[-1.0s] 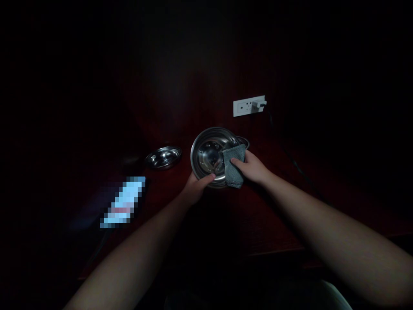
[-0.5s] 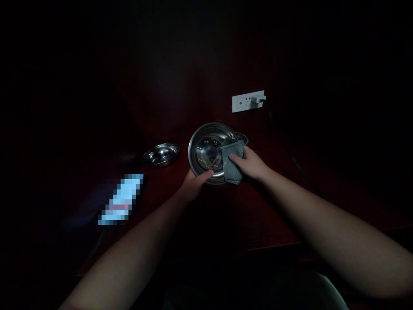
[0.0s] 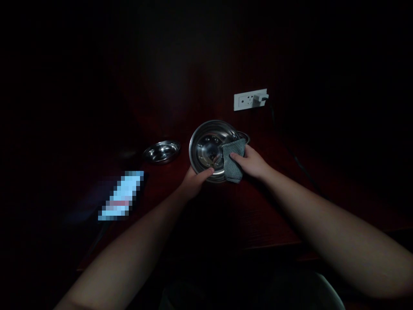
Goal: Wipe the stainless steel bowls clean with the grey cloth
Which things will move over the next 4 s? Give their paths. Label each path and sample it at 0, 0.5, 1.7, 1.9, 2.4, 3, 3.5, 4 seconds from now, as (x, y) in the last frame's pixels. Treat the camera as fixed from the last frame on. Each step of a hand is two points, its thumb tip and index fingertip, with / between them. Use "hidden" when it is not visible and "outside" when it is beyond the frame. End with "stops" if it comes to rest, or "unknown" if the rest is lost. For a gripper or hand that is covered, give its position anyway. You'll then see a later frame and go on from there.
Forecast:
large stainless steel bowl: (214, 151) (213, 151) (216, 149) (216, 150) (218, 153) (224, 161) (224, 154) (220, 154)
grey cloth: (233, 160) (234, 160) (237, 158) (237, 159) (238, 158) (242, 157) (243, 154) (240, 156)
left hand: (216, 170)/(215, 157) (216, 170)/(213, 155) (219, 172)/(218, 153) (220, 172)/(219, 154) (215, 176)/(218, 160) (213, 182)/(221, 169) (220, 178)/(215, 152) (221, 175)/(212, 152)
right hand: (231, 154)/(232, 148) (231, 152)/(231, 149) (236, 146)/(235, 147) (236, 146)/(235, 147) (238, 147)/(238, 146) (241, 145)/(245, 146) (242, 141)/(246, 144) (241, 148)/(241, 143)

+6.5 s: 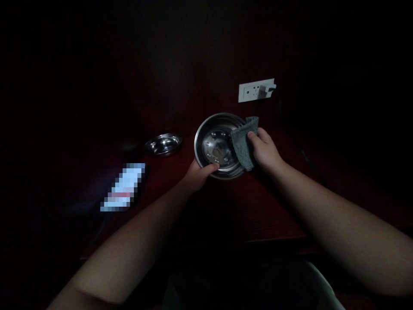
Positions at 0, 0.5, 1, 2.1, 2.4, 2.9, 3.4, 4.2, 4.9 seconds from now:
large stainless steel bowl: (221, 146) (222, 147) (227, 155) (222, 152) (223, 156) (226, 161) (228, 163) (223, 145) (223, 141)
grey cloth: (245, 143) (246, 143) (242, 140) (240, 149) (241, 147) (239, 145) (240, 140) (247, 134) (248, 136)
left hand: (221, 166)/(217, 149) (220, 167)/(218, 153) (217, 174)/(223, 158) (212, 158)/(204, 140) (209, 160)/(208, 144) (209, 162)/(211, 140) (210, 158)/(213, 143) (212, 160)/(208, 152) (215, 158)/(209, 143)
right hand: (248, 132)/(247, 136) (252, 129)/(245, 135) (247, 133)/(244, 136) (242, 136)/(243, 142) (243, 136)/(243, 140) (242, 138)/(243, 141) (243, 136)/(245, 139) (251, 133)/(254, 131) (252, 131)/(257, 129)

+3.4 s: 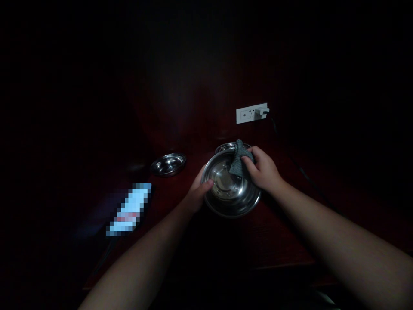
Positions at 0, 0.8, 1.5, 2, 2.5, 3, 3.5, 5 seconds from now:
large stainless steel bowl: (231, 183) (225, 165) (225, 161) (225, 161) (224, 161) (227, 164) (224, 161) (227, 160)
grey cloth: (241, 160) (247, 155) (248, 157) (243, 161) (243, 161) (253, 148) (248, 154) (256, 155)
left hand: (213, 180)/(215, 164) (215, 179)/(211, 171) (218, 178)/(212, 164) (214, 177)/(215, 167) (215, 178)/(217, 169) (211, 178)/(209, 166) (217, 177)/(211, 163) (214, 174)/(208, 163)
right hand: (243, 157)/(245, 159) (250, 154)/(253, 152) (251, 152)/(255, 151) (240, 157)/(242, 155) (241, 158)/(244, 153) (248, 156)/(246, 150) (246, 153)/(247, 149) (244, 159)/(256, 158)

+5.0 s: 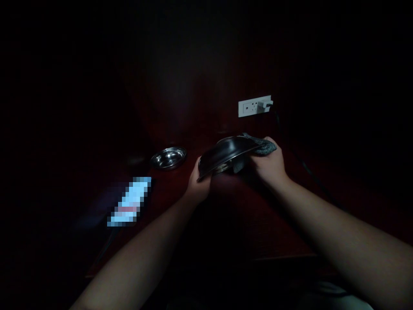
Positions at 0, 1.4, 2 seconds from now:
large stainless steel bowl: (228, 154) (227, 164) (227, 162)
right hand: (245, 153)/(258, 152) (247, 155)/(263, 159) (246, 159)/(262, 160)

